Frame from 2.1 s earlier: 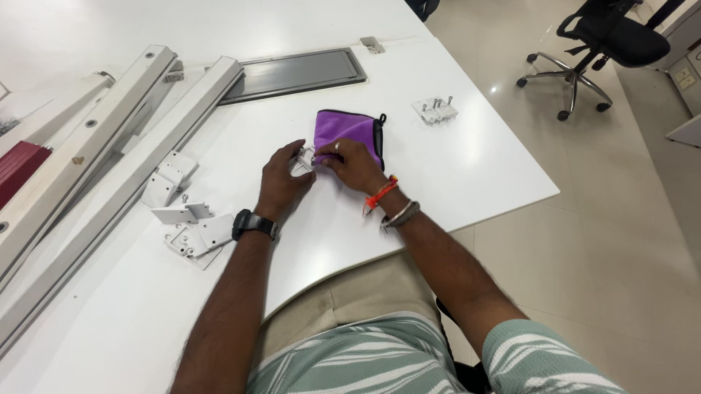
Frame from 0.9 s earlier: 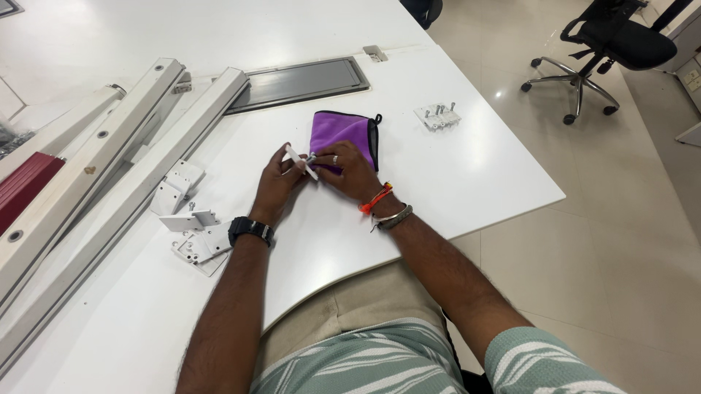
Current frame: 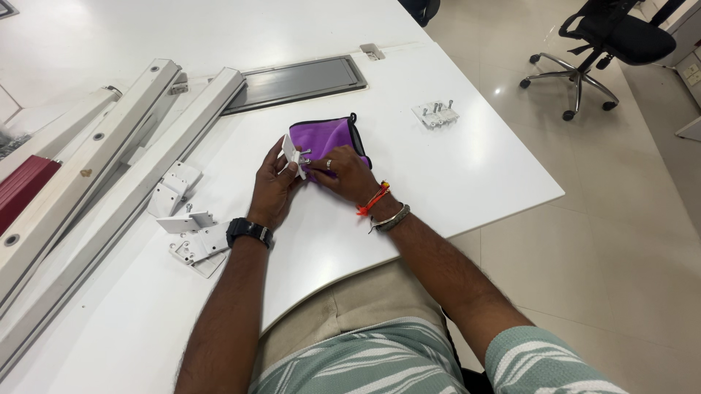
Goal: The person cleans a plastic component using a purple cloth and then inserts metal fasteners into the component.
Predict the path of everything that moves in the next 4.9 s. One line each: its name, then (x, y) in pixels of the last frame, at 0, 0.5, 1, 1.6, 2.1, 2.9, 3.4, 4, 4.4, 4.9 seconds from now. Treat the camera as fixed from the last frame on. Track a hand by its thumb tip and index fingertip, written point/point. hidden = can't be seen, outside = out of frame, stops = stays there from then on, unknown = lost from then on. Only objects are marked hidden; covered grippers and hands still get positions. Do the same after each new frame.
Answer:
purple cloth with black trim: (328, 140) (325, 144) (325, 141) (328, 140) (327, 140) (334, 140) (340, 142) (347, 142) (349, 140) (341, 143)
white bracket with screws: (294, 155) (290, 153) (294, 154) (294, 155) (295, 167) (303, 171) (304, 176) (300, 166) (305, 163) (306, 163)
left hand: (296, 163)/(287, 138) (290, 160)/(282, 137) (292, 160)/(289, 140) (292, 159)/(293, 142) (283, 158)/(300, 159) (294, 159)/(307, 166) (300, 158)/(309, 170) (287, 156)/(302, 153) (294, 160)/(307, 153) (298, 161)/(307, 153)

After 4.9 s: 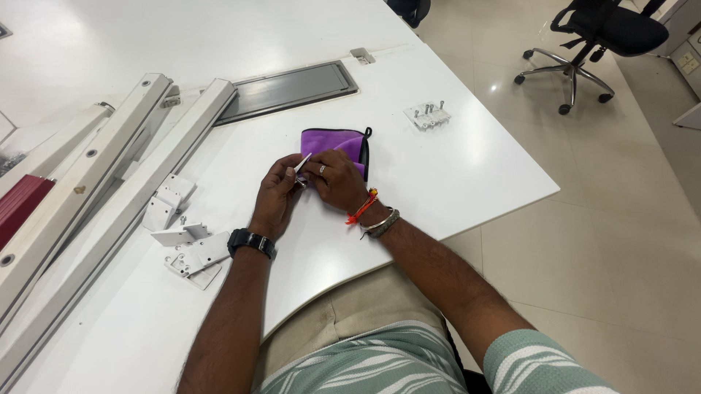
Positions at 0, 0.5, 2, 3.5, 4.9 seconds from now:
left hand: (292, 167)/(302, 158) (294, 166)/(301, 155) (274, 160)/(290, 150) (293, 167)/(304, 157) (284, 161)/(299, 156)

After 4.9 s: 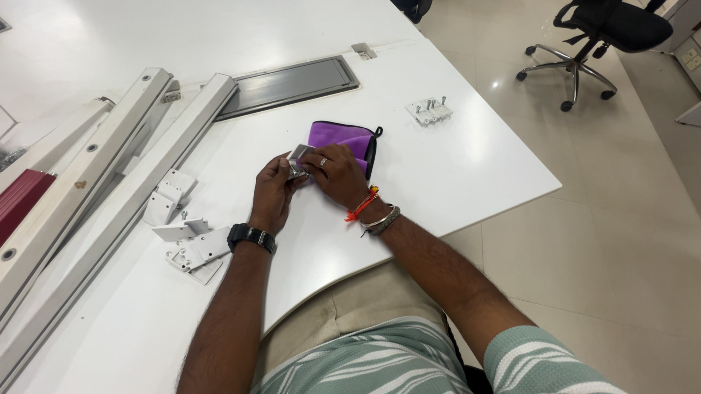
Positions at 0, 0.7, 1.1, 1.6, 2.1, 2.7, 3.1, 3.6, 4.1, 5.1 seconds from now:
white bracket with screws: (298, 162) (300, 162) (303, 165) (300, 165) (304, 173) (301, 176) (294, 173) (299, 163) stops
left hand: (283, 158)/(298, 153) (290, 158)/(299, 151) (297, 162)/(304, 155) (287, 156)/(300, 155) (300, 162)/(307, 159) (284, 159)/(305, 159) (290, 157)/(296, 159) (312, 174)/(305, 152) (303, 166)/(304, 155) (295, 165)/(307, 162)
right hand: (304, 166)/(304, 161) (309, 166)/(309, 158) (309, 167)/(311, 161) (313, 166)/(315, 161) (309, 167)/(315, 154) (310, 171)/(314, 154) (308, 175)/(309, 152) (313, 160)/(319, 139) (311, 163)/(320, 142) (310, 164)/(321, 151)

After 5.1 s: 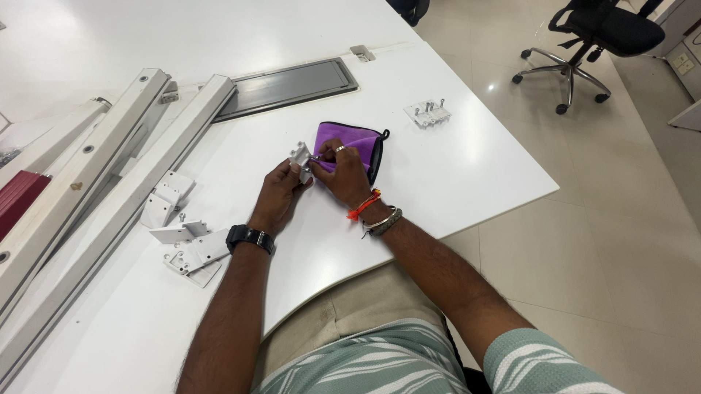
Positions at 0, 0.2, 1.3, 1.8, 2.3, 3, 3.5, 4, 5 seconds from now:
purple cloth with black trim: (349, 143) (348, 144) (346, 143) (347, 144) (344, 143) (340, 145) stops
left hand: (295, 165)/(307, 163) (303, 171)/(307, 156) (298, 167)/(304, 154) (304, 170)/(302, 151) (293, 165)/(285, 149) (294, 164)/(292, 149) (294, 164)/(292, 150) (295, 163)/(293, 149) (294, 165)/(290, 145)
right hand: (311, 165)/(322, 152) (309, 167)/(320, 145) (311, 164)/(313, 157) (310, 164)/(320, 151) (310, 170)/(309, 161) (306, 170)/(313, 160) (309, 172)/(310, 164) (315, 168)/(312, 165) (304, 174)/(304, 166)

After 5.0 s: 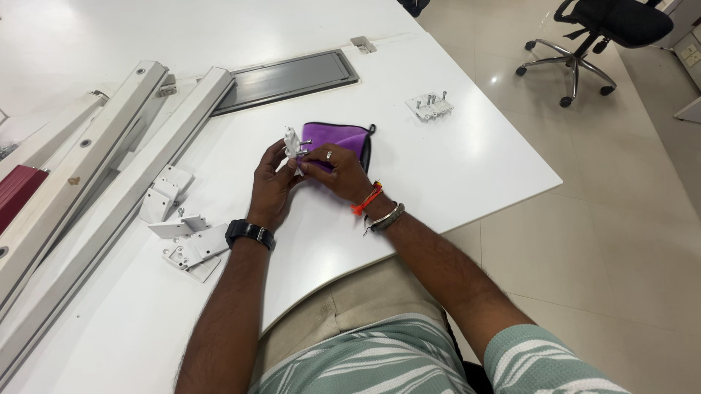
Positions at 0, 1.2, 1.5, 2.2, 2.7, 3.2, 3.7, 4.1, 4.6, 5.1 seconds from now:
purple cloth with black trim: (336, 141) (337, 143) (347, 138) (350, 137) (349, 134) (346, 136) (347, 135) (345, 134) (352, 137) (354, 137)
white bracket with screws: (294, 148) (302, 151) (300, 151) (300, 160) (303, 164) (305, 163) (306, 159) (302, 155) stops
left hand: (294, 159)/(290, 138) (303, 162)/(299, 141) (298, 158)/(297, 143) (294, 154)/(304, 147) (301, 157)/(306, 149) (305, 160)/(310, 152) (305, 159)/(309, 148) (306, 164)/(295, 145) (308, 169)/(290, 142) (312, 171)/(292, 143)
right hand: (304, 169)/(304, 160) (315, 160)/(313, 153) (321, 146)/(321, 141) (314, 152)/(316, 144) (318, 146)/(319, 140) (319, 146)/(320, 140) (321, 145)/(322, 137) (317, 157)/(317, 138) (322, 150)/(315, 140) (326, 149)/(322, 140)

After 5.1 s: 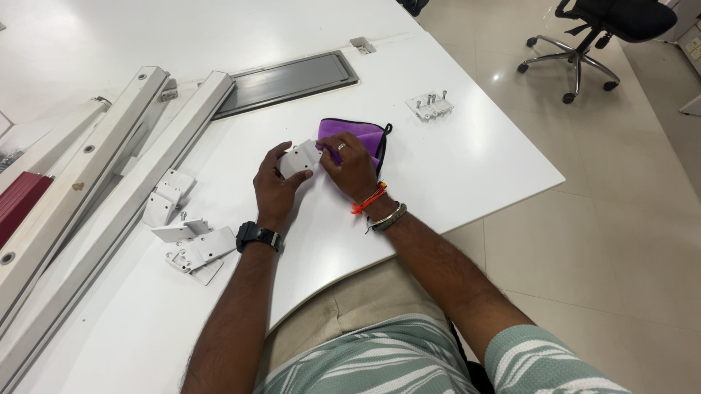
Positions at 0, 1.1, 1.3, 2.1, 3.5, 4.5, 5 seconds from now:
purple cloth with black trim: (353, 139) (339, 140) (335, 140) (332, 140) (338, 138) (343, 141) (337, 144)
white bracket with screws: (299, 160) (293, 156) (294, 156) (299, 156) (285, 161) (297, 157) (295, 152)
left hand: (311, 174)/(291, 146) (295, 166)/(293, 147) (296, 167)/(294, 148) (291, 168)/(298, 149) (284, 163)/(277, 148) (291, 171)/(294, 144) (288, 157)/(292, 141)
right hand: (325, 152)/(321, 142) (314, 155)/(320, 146) (315, 153)/(322, 145) (316, 160)/(317, 155) (315, 153)/(320, 148) (304, 173)/(300, 162) (302, 175)/(298, 166)

